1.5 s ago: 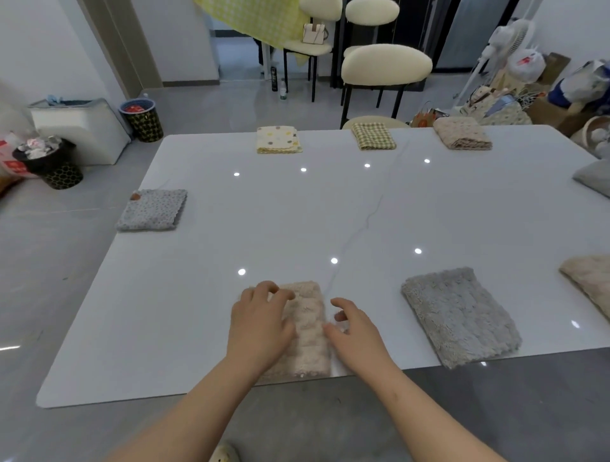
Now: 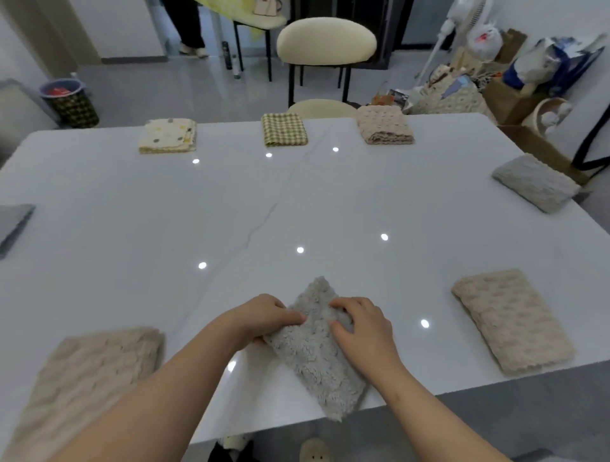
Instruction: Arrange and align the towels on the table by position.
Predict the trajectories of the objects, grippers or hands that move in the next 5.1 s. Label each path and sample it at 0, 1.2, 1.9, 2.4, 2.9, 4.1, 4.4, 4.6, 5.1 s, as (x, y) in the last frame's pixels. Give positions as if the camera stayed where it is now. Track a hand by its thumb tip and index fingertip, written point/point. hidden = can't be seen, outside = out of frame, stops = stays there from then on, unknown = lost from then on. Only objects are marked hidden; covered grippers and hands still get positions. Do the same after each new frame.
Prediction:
gray textured folded towel: (319, 348) (298, 315) (324, 338) (329, 356) (332, 364) (337, 355) stops
left hand: (308, 315)/(295, 324) (271, 330)/(254, 320) (301, 351)/(280, 359) (306, 367)/(281, 388) (308, 376)/(286, 352) (321, 291)/(323, 267) (341, 273)/(342, 252) (359, 267)/(358, 249) (441, 273)/(430, 257)
right hand: (331, 314)/(326, 296) (327, 328)/(332, 304) (342, 361)/(353, 318) (355, 367)/(360, 350) (360, 370)/(372, 372) (358, 299)/(357, 275) (368, 280)/(367, 263) (374, 269)/(369, 256) (460, 256)/(446, 245)

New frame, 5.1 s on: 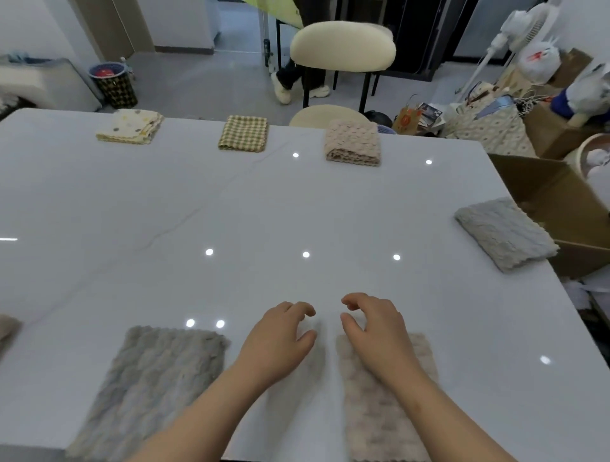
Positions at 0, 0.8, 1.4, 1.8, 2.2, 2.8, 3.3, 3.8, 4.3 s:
beige folded towel: (383, 400) (339, 318) (355, 340) (347, 312) (349, 322) (353, 321) (350, 324) (362, 349) (378, 385)
left hand: (316, 321)/(318, 300) (296, 302)/(291, 306) (339, 309)/(332, 286) (323, 314)/(313, 312) (327, 325)/(318, 327) (329, 315)/(316, 322) (319, 326)/(301, 286) (327, 352)/(320, 343) (339, 392)/(330, 382)
right hand: (344, 307)/(339, 290) (376, 315)/(376, 290) (374, 322)/(372, 300) (381, 321)/(390, 304) (366, 332)/(383, 297) (381, 326)/(391, 303) (371, 330)/(387, 301) (384, 354)/(398, 319) (400, 394)/(410, 364)

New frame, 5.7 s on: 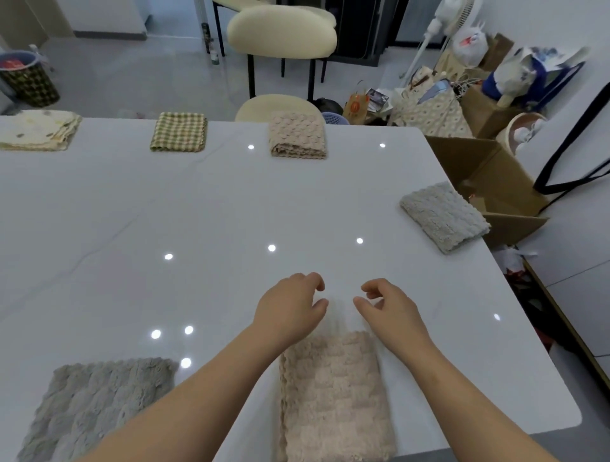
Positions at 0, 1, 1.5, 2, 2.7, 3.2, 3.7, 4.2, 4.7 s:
light gray folded towel: (444, 216) (444, 216) (444, 216) (443, 228) (439, 239) (447, 237) (451, 229) (453, 229) (458, 227)
left hand: (326, 289)/(323, 275) (431, 291)/(414, 282) (439, 240)/(424, 239) (445, 242)/(432, 241) (456, 254)/(437, 269) (464, 247)/(452, 271) (468, 243)/(474, 251) (464, 245)/(480, 252) (464, 245)/(460, 254)
right hand: (356, 293)/(358, 280) (452, 281)/(440, 275) (450, 206)/(443, 209) (442, 210)/(417, 195) (435, 211)/(425, 208) (446, 209)/(424, 205) (451, 207)/(442, 203) (455, 206)/(442, 202) (458, 204)/(443, 198)

